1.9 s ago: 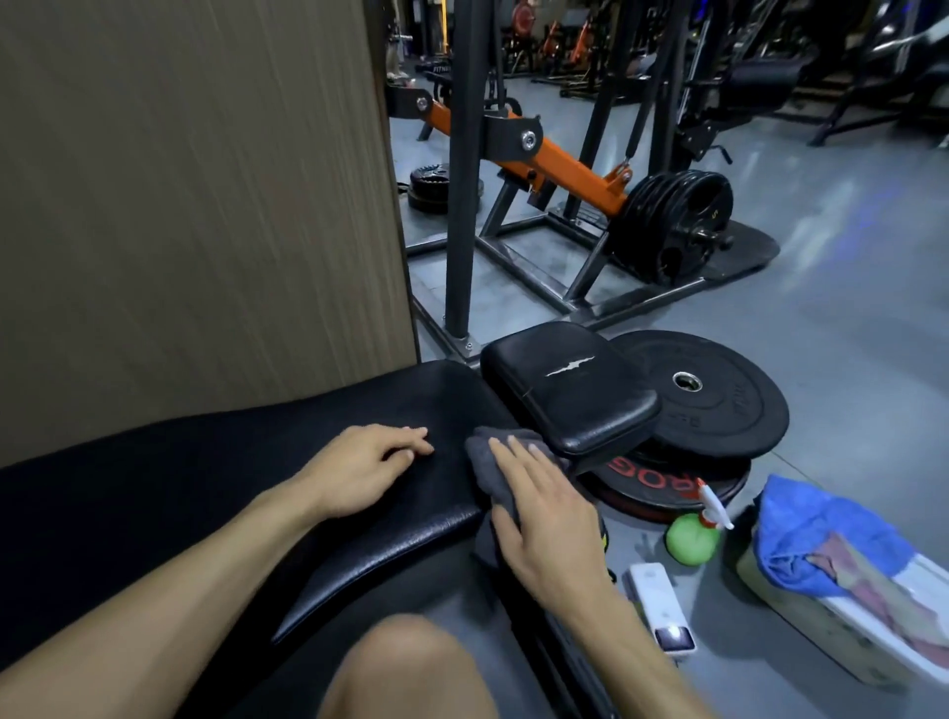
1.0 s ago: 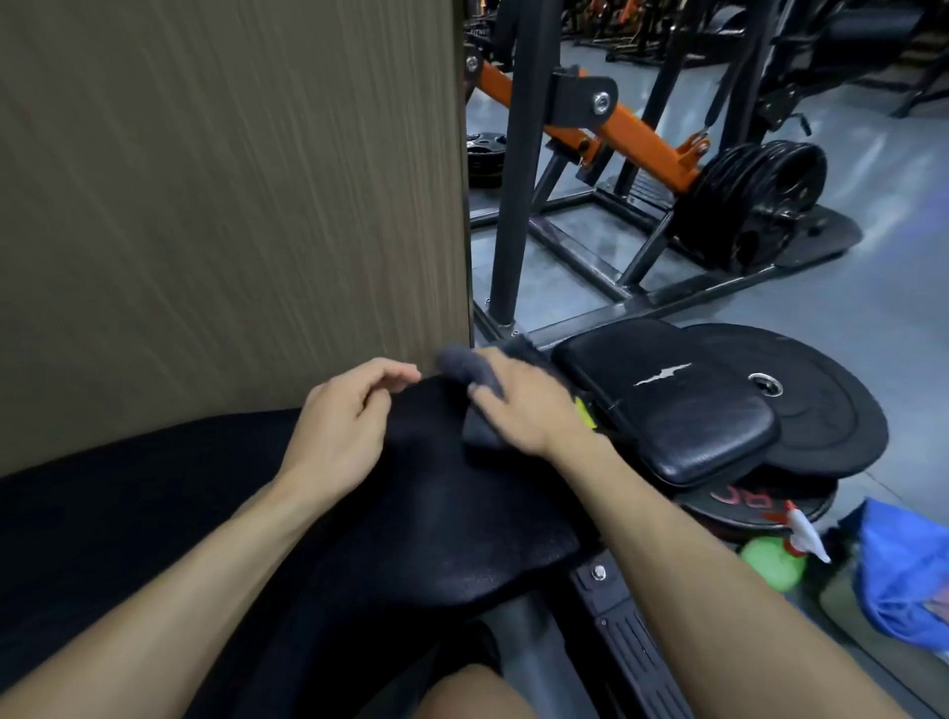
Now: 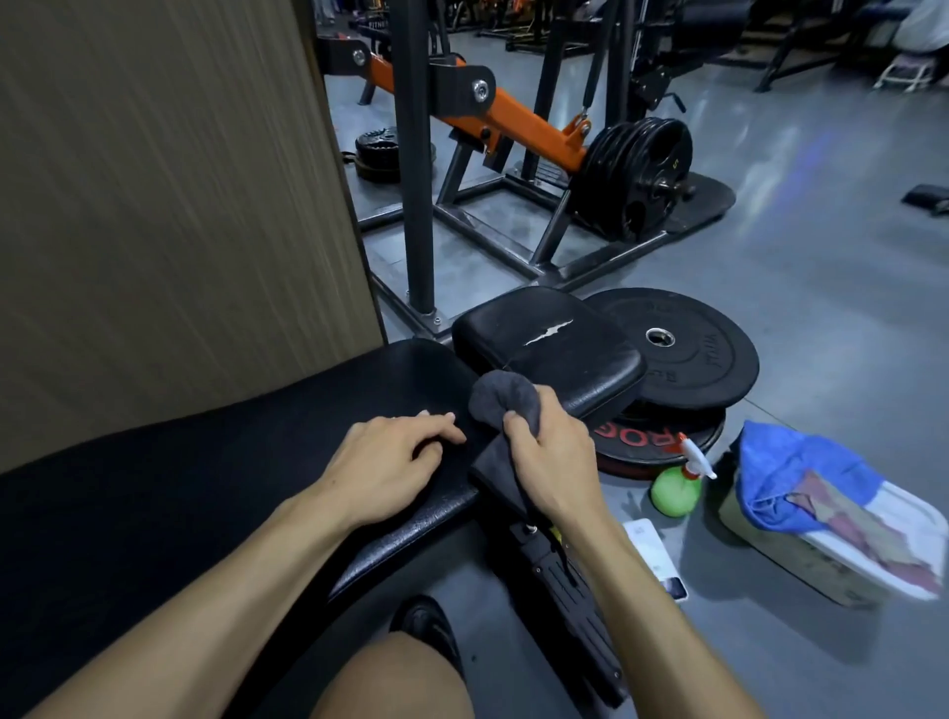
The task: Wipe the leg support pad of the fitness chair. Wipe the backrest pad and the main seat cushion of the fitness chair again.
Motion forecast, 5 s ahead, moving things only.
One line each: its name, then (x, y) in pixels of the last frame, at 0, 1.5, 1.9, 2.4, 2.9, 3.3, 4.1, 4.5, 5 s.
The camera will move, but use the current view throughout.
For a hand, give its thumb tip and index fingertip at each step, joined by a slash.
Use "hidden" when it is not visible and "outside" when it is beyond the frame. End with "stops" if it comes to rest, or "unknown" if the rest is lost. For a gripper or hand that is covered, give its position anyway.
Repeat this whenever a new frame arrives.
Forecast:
dark gray towel with yellow underside: (501, 422) (585, 413) (620, 367) (632, 360) (570, 304) (536, 308) (594, 303) (614, 332) (539, 289)
left hand: (437, 437)/(466, 429) (455, 412)/(482, 408) (481, 413)/(500, 392) (488, 382)/(501, 363) (437, 360)/(473, 346) (422, 357)/(455, 347) (489, 366)/(497, 343) stops
right hand: (516, 414)/(518, 394) (556, 404)/(627, 419) (626, 351)/(670, 361) (626, 350)/(633, 350) (501, 317)/(505, 285) (496, 338)/(475, 312) (586, 309)/(569, 292) (594, 320)/(595, 299) (479, 297)/(482, 302)

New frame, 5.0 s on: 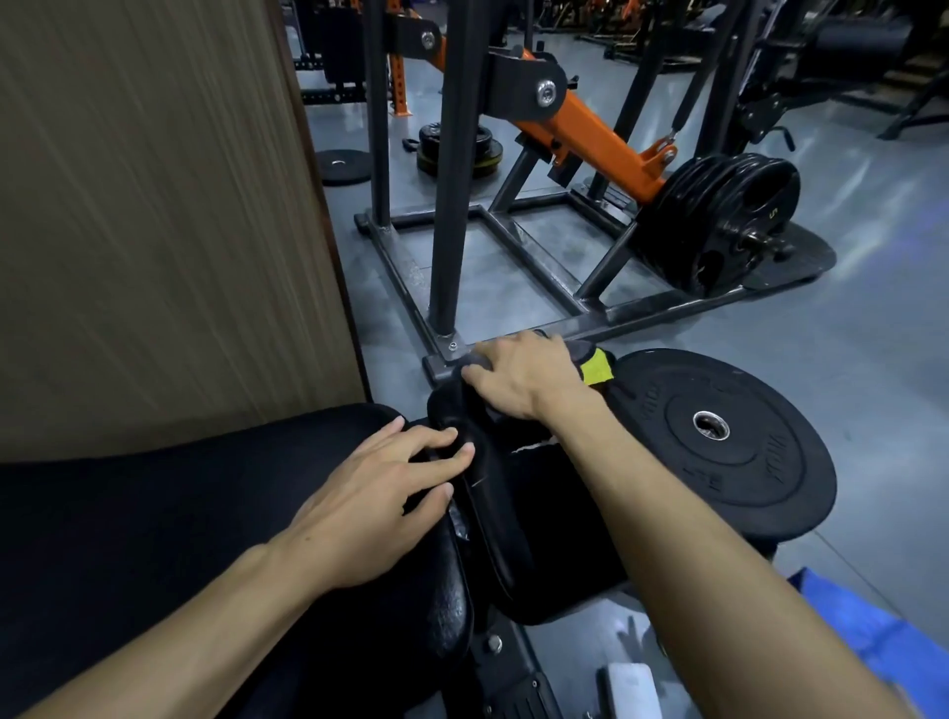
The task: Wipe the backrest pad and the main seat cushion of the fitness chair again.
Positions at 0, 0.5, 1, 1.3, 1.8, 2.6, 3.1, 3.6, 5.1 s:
dark gray towel with yellow underside: (556, 368) (572, 388) (548, 413) (557, 423) (574, 391) (580, 356) (527, 345) (413, 383) (499, 555)
left hand: (448, 481)/(477, 439) (443, 479)/(474, 439) (444, 479)/(473, 444) (441, 478)/(472, 442) (440, 476)/(471, 442) (438, 475)/(470, 439) (438, 476)/(470, 443) (428, 480)/(467, 450) outside
right hand: (472, 364)/(480, 366) (552, 429)/(530, 386) (553, 409)/(564, 350) (555, 383)/(591, 392) (589, 337)/(616, 324) (564, 351)/(579, 376) (503, 343)/(525, 361) (392, 395)/(428, 408) (547, 456)/(523, 487)

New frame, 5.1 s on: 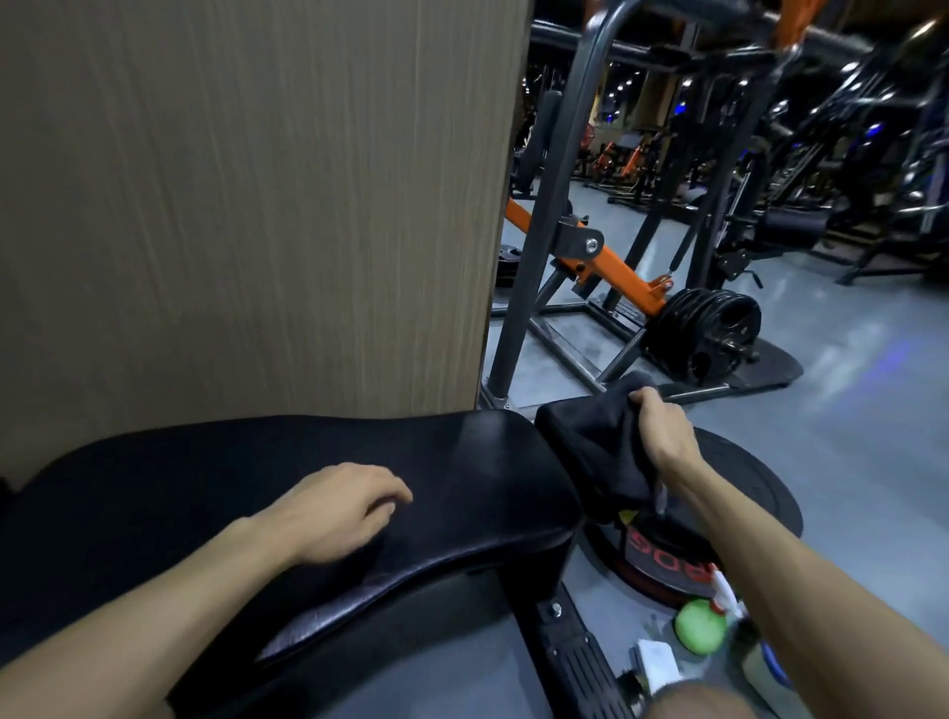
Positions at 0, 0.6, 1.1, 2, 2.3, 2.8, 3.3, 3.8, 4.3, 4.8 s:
dark gray towel with yellow underside: (615, 437) (503, 408) (454, 409) (425, 404) (313, 415) (317, 410) (324, 411) (147, 421) (104, 427) (64, 437)
left hand: (392, 501)/(412, 494) (387, 483)/(404, 467) (378, 479)/(398, 461) (248, 494)/(264, 473) (148, 511)/(172, 487) (123, 509)/(148, 481) (106, 516)/(134, 492) (100, 511)/(133, 487) (106, 506)/(137, 482) (98, 512)/(106, 524)
right hand: (639, 390)/(624, 414) (486, 406)/(500, 394) (434, 392)/(448, 403) (416, 401)/(433, 412) (281, 411)/(310, 406) (294, 403)/(319, 405) (311, 404)/(334, 413) (119, 425)/(167, 420) (53, 432)/(104, 430) outside/(7, 487)

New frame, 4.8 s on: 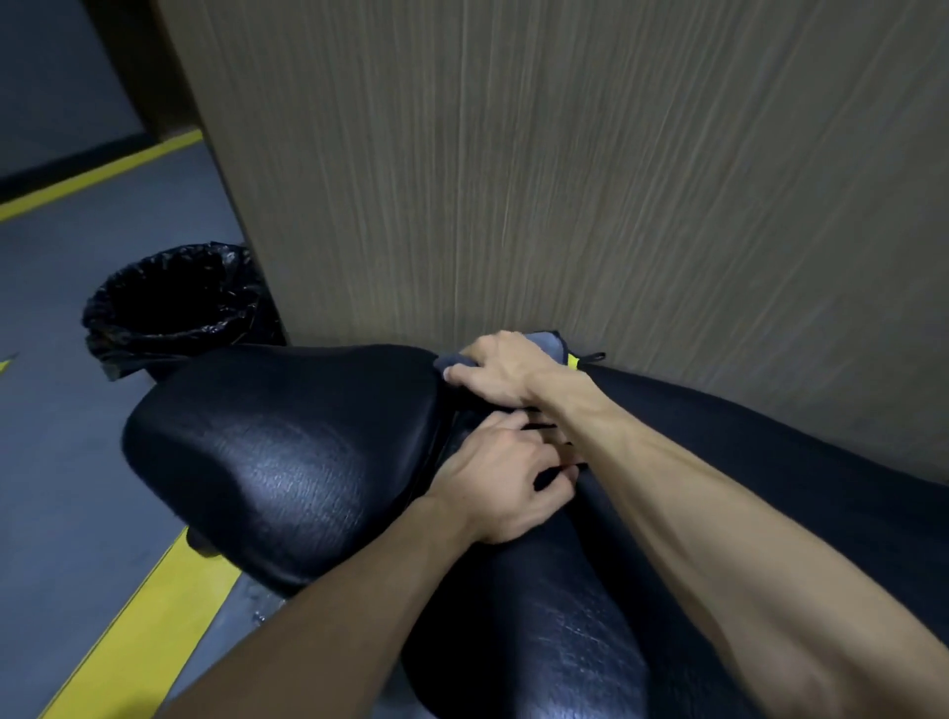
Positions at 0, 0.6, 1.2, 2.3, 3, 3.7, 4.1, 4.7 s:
dark gray towel with yellow underside: (526, 353) (472, 403) (471, 293) (396, 330) (295, 331) (159, 357) (122, 355) (147, 441)
left hand: (569, 468)/(559, 476) (466, 522)/(443, 519) (234, 440)/(266, 426) (184, 409)/(225, 380) (100, 404)/(139, 374) (21, 371)/(60, 374) (27, 373)/(67, 375) (1, 389)/(34, 385)
right hand: (447, 370)/(471, 386) (431, 403)/(455, 429) (502, 258)/(489, 285) (385, 319)/(416, 331) (276, 313)/(317, 325) (136, 343)/(187, 363) (107, 337)/(158, 359) (129, 537)/(163, 502)

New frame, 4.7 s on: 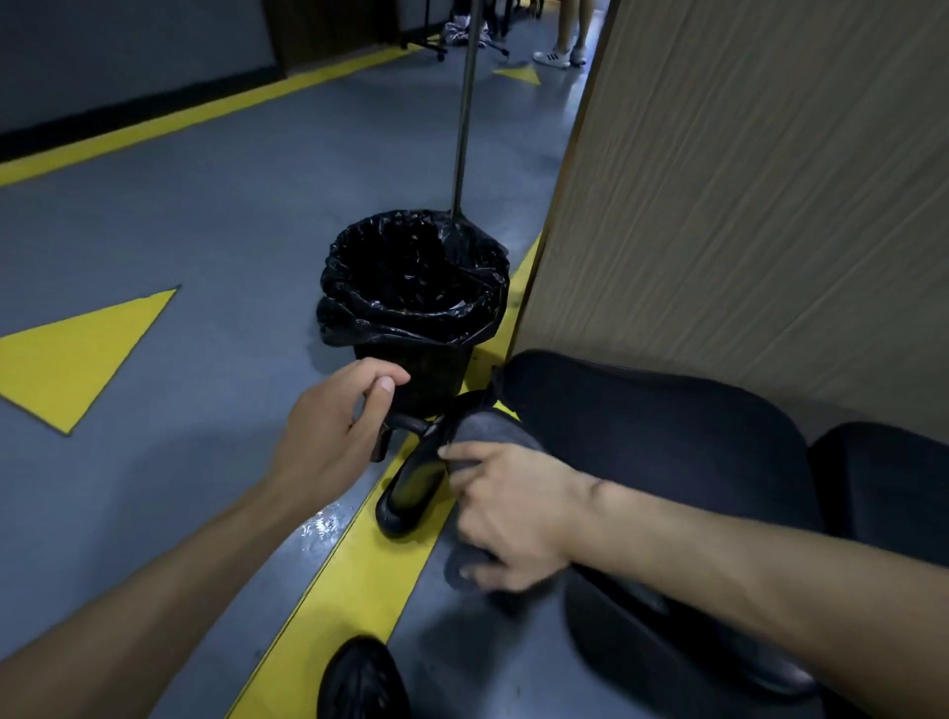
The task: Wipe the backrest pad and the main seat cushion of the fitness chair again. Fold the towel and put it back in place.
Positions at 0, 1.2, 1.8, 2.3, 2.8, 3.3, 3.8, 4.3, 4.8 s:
dark gray towel with yellow underside: (486, 452) (532, 544) outside outside (893, 477) outside outside hidden outside
left hand: (382, 378)/(406, 378) (498, 538)/(529, 536) outside outside (814, 606)/(799, 563) outside outside unknown
right hand: (488, 561)/(508, 524) (515, 564)/(526, 531) outside outside (847, 469)/(840, 421) outside unknown

